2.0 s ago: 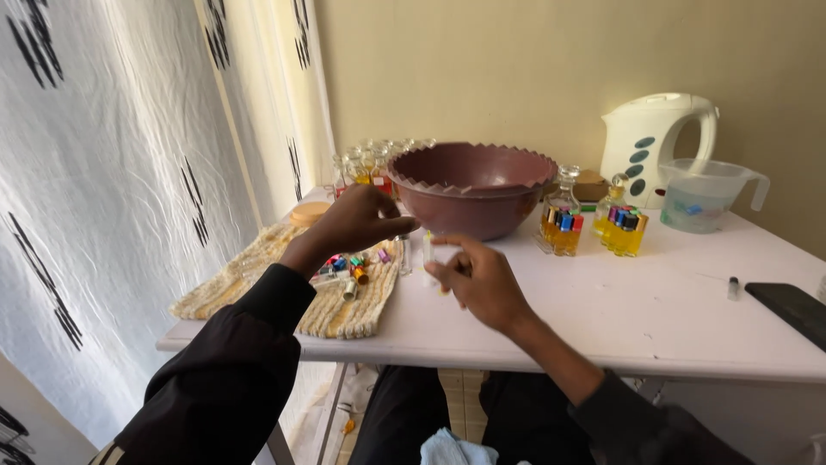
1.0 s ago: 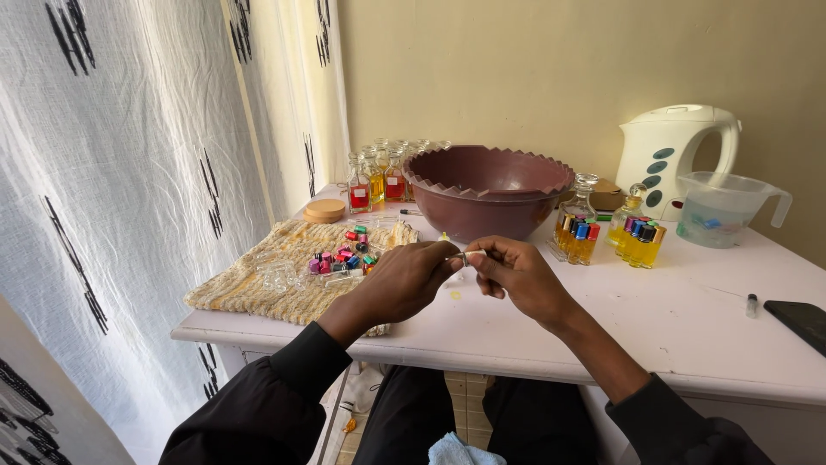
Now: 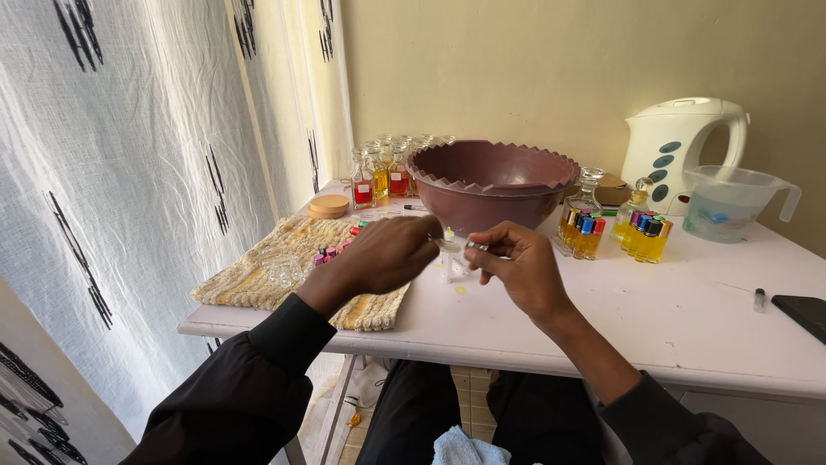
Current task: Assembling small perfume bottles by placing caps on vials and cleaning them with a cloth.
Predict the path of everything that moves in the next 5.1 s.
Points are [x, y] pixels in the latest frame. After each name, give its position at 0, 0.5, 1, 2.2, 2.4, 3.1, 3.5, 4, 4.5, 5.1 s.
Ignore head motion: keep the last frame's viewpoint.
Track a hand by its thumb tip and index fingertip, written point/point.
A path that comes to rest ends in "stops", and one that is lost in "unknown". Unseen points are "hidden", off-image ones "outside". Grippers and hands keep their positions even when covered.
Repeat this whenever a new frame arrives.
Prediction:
light blue cloth: [467, 450] [467, 450] [467, 450] [467, 450] [467, 450] [467, 450] [467, 450] [467, 450] [467, 450] [449, 389]
small clear glass vial: [445, 244] [432, 260] [383, 239] [455, 287] [455, 289] [462, 313] [462, 296] [449, 288] [410, 267] [402, 250]
silver vial cap: [478, 245] [440, 248] [401, 233] hidden hidden hidden hidden hidden hidden hidden
small white roller plug: hidden hidden hidden hidden hidden hidden hidden [465, 276] [414, 247] [400, 233]
left hand: [441, 241]/[435, 243] [442, 269]/[445, 249] [399, 247]/[398, 231] [447, 300]/[449, 280] [451, 301]/[447, 285] [471, 321]/[467, 306] [460, 304]/[457, 299] [456, 299]/[445, 288] [413, 278]/[406, 269] [419, 263]/[411, 283]
right hand: [468, 252]/[472, 241] [451, 239]/[455, 221] [458, 241]/[464, 230] [454, 291]/[450, 287] [454, 293]/[452, 286] [470, 289]/[481, 330] [492, 275]/[479, 314] [482, 281]/[474, 301] [442, 357]/[442, 361] [454, 330]/[449, 325]

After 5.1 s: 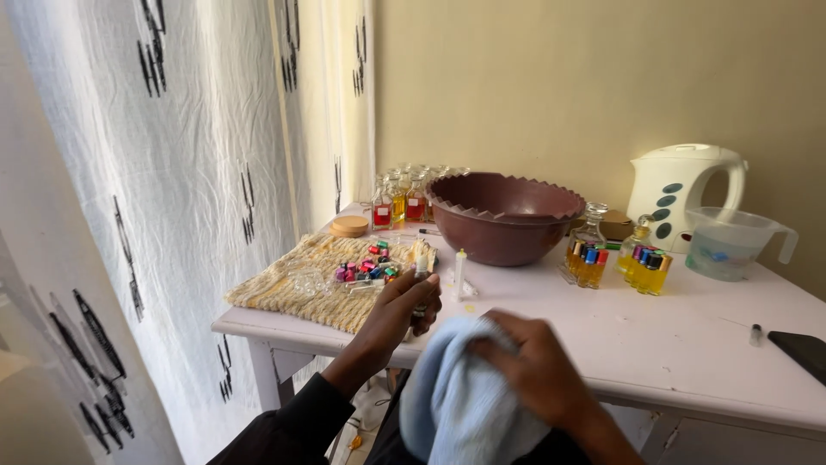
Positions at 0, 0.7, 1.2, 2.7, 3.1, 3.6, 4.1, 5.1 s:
light blue cloth: [465, 394] [499, 387] [474, 455] stops
small clear glass vial: [422, 267] [440, 287] [465, 311] [472, 323] stops
small white roller plug: [421, 252] [443, 276] [478, 306] [483, 323] [484, 324] [482, 319] [481, 319] hidden
left hand: [437, 280]/[428, 299] [457, 290]/[445, 315] [482, 324]/[461, 316] [478, 331]/[468, 318] [478, 332]/[477, 320] [476, 325]/[469, 313] [479, 328]/[470, 316] [470, 325]/[474, 314]
right hand: [468, 344]/[463, 341] [504, 312]/[497, 285] [491, 310]/[482, 332] [485, 332]/[480, 323] [486, 335]/[481, 329] [491, 322]/[482, 323] [480, 326]/[473, 325] [477, 326]/[460, 316]

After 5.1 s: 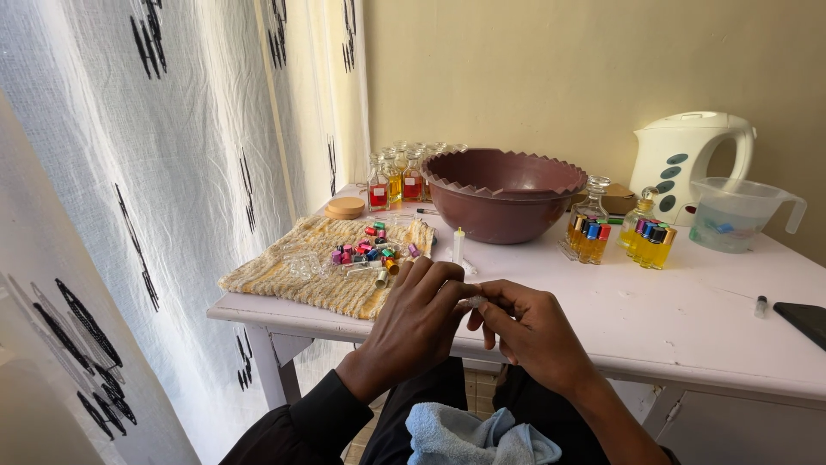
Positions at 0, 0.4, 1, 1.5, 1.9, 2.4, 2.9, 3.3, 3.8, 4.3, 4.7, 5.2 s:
left hand: [470, 303]/[473, 293] [474, 309]/[476, 296] [477, 306]/[479, 282] [472, 302]/[475, 285] [475, 299]/[461, 293] [479, 311]/[466, 301] [481, 307]/[469, 302] [481, 305]/[467, 301] [481, 307]/[468, 308] [483, 304]/[462, 308] [480, 301]/[457, 316] [484, 298]/[451, 319]
right hand: [477, 304]/[460, 295] [483, 304]/[472, 302] [481, 302]/[480, 305] [479, 301]/[472, 301] [481, 304]/[476, 296] [488, 316]/[479, 305] [484, 314]/[479, 301] [484, 308]/[481, 298] [484, 312]/[480, 306] [480, 308]/[486, 305] [484, 307]/[486, 313] [488, 307]/[498, 318]

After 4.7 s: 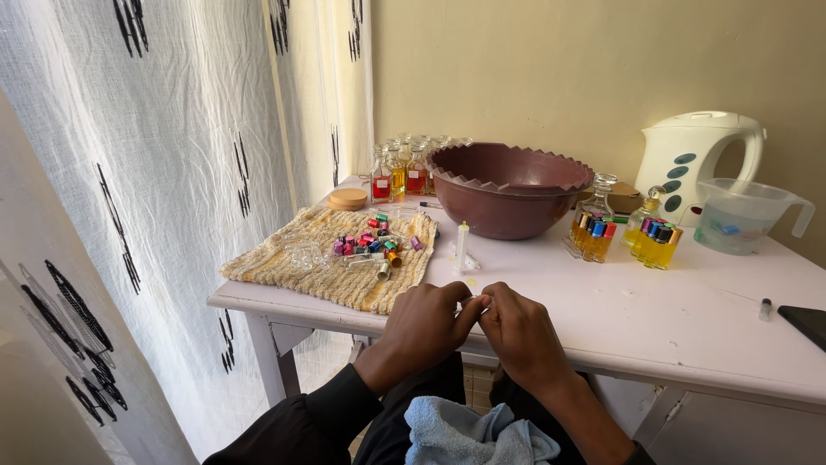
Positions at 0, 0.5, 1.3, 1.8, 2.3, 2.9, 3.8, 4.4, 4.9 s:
small clear glass vial: [479, 305] hidden hidden [386, 249] [368, 247] [365, 257] [362, 273] [372, 276] [372, 276]
small white roller plug: hidden hidden hidden [540, 268] [491, 291] [404, 269] hidden hidden hidden
left hand: [483, 299]/[459, 313] [487, 295]/[453, 316] [473, 280]/[436, 309] [405, 244]/[394, 250] [381, 244]/[366, 235] [377, 262]/[367, 256] [366, 286]/[370, 272] [354, 267]/[360, 263] [375, 270]/[371, 266]
right hand: [487, 305]/[489, 310] [490, 304]/[501, 316] [525, 290]/[528, 295] [545, 279]/[543, 270] [491, 297]/[487, 286] [409, 275]/[403, 263] [409, 273]/[400, 258] [405, 286]/[404, 267] [402, 289]/[403, 270]

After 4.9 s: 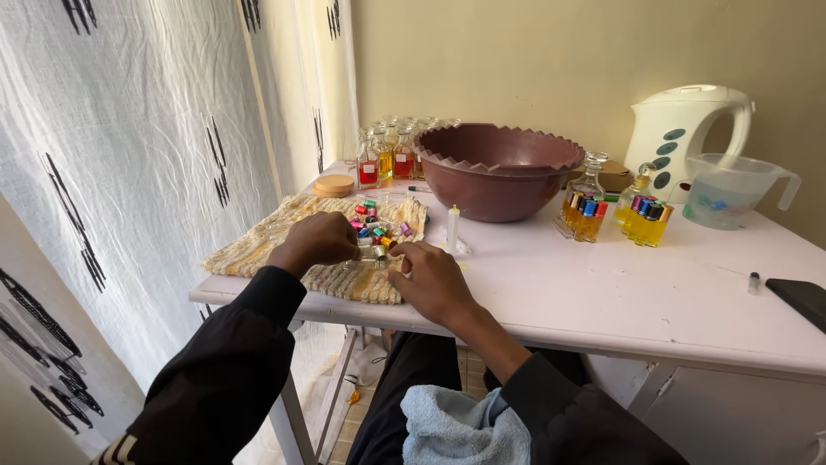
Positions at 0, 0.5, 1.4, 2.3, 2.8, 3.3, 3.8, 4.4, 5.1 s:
small clear glass vial: hidden hidden [466, 279] [467, 282] [468, 284] [469, 288] [467, 292] [471, 294] [475, 295]
left hand: [363, 257]/[358, 253] [352, 239]/[352, 239] [463, 287]/[456, 269] [463, 286]/[468, 276] [462, 288]/[465, 277] [462, 291]/[465, 280] [457, 293]/[463, 286] [464, 301]/[467, 288] [473, 300]/[474, 285]
right hand: [390, 276]/[391, 256] [384, 278]/[379, 273] [505, 291]/[496, 265] [489, 287]/[481, 281] [488, 287]/[481, 280] [489, 290]/[476, 281] [487, 295]/[475, 288] stops

